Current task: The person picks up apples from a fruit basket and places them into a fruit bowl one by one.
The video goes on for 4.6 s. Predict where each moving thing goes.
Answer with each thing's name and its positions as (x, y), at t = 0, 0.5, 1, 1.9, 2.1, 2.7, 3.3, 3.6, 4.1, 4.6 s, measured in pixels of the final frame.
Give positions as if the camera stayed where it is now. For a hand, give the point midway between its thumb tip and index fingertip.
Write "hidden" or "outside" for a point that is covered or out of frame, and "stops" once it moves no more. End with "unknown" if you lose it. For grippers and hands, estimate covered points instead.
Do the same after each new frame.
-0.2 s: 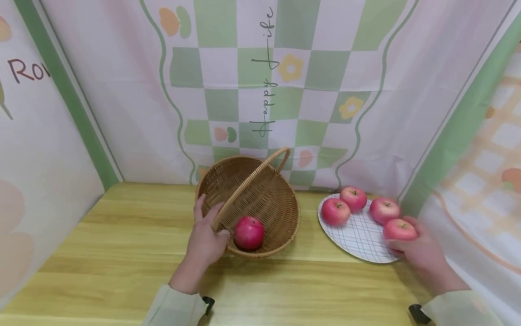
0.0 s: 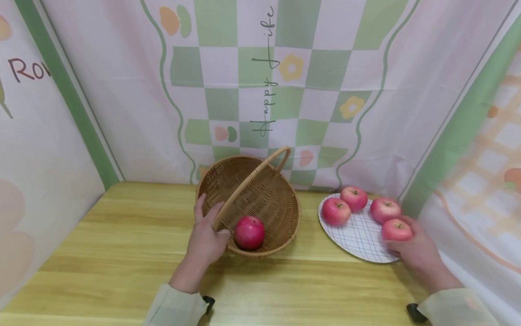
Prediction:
right hand: (401, 228) (403, 228) (414, 228) (364, 181) (334, 183) (299, 192) (280, 203) (276, 211) (262, 228) (261, 233)

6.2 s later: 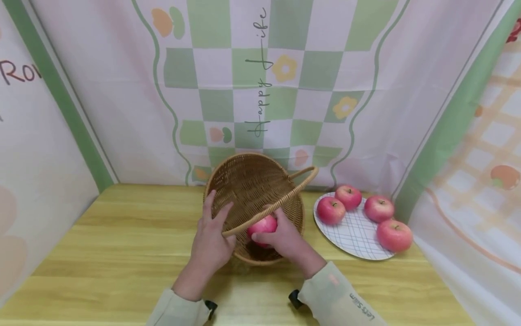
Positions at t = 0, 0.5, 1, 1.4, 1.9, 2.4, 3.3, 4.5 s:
wicker basket with handle: (253, 208) (253, 208) (252, 207) (252, 208) (247, 206) (241, 206) (236, 206) (235, 207)
red apple: (263, 227) (268, 224) (271, 222) (270, 224) (280, 220) (324, 212) (357, 229) (357, 237)
left hand: (243, 221) (242, 221) (241, 220) (241, 221) (234, 219) (230, 220) stops
right hand: (268, 219) (273, 219) (275, 219) (277, 216) (291, 215) (338, 206) (367, 219) (365, 228)

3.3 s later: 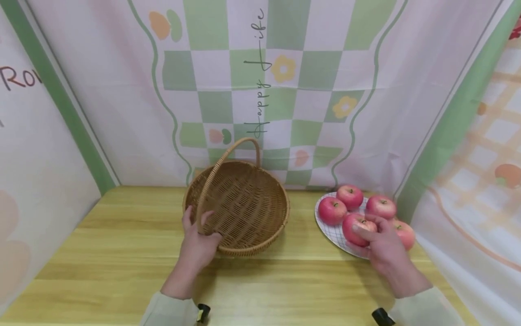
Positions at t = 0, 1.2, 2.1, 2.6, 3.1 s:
wicker basket with handle: (236, 207) (236, 208) (232, 210) (213, 206) hidden
red apple: (358, 229) (358, 237) stops
left hand: (227, 223) (227, 224) (222, 224) (197, 218) unknown
right hand: (368, 219) (366, 228) (371, 230) (375, 224) unknown

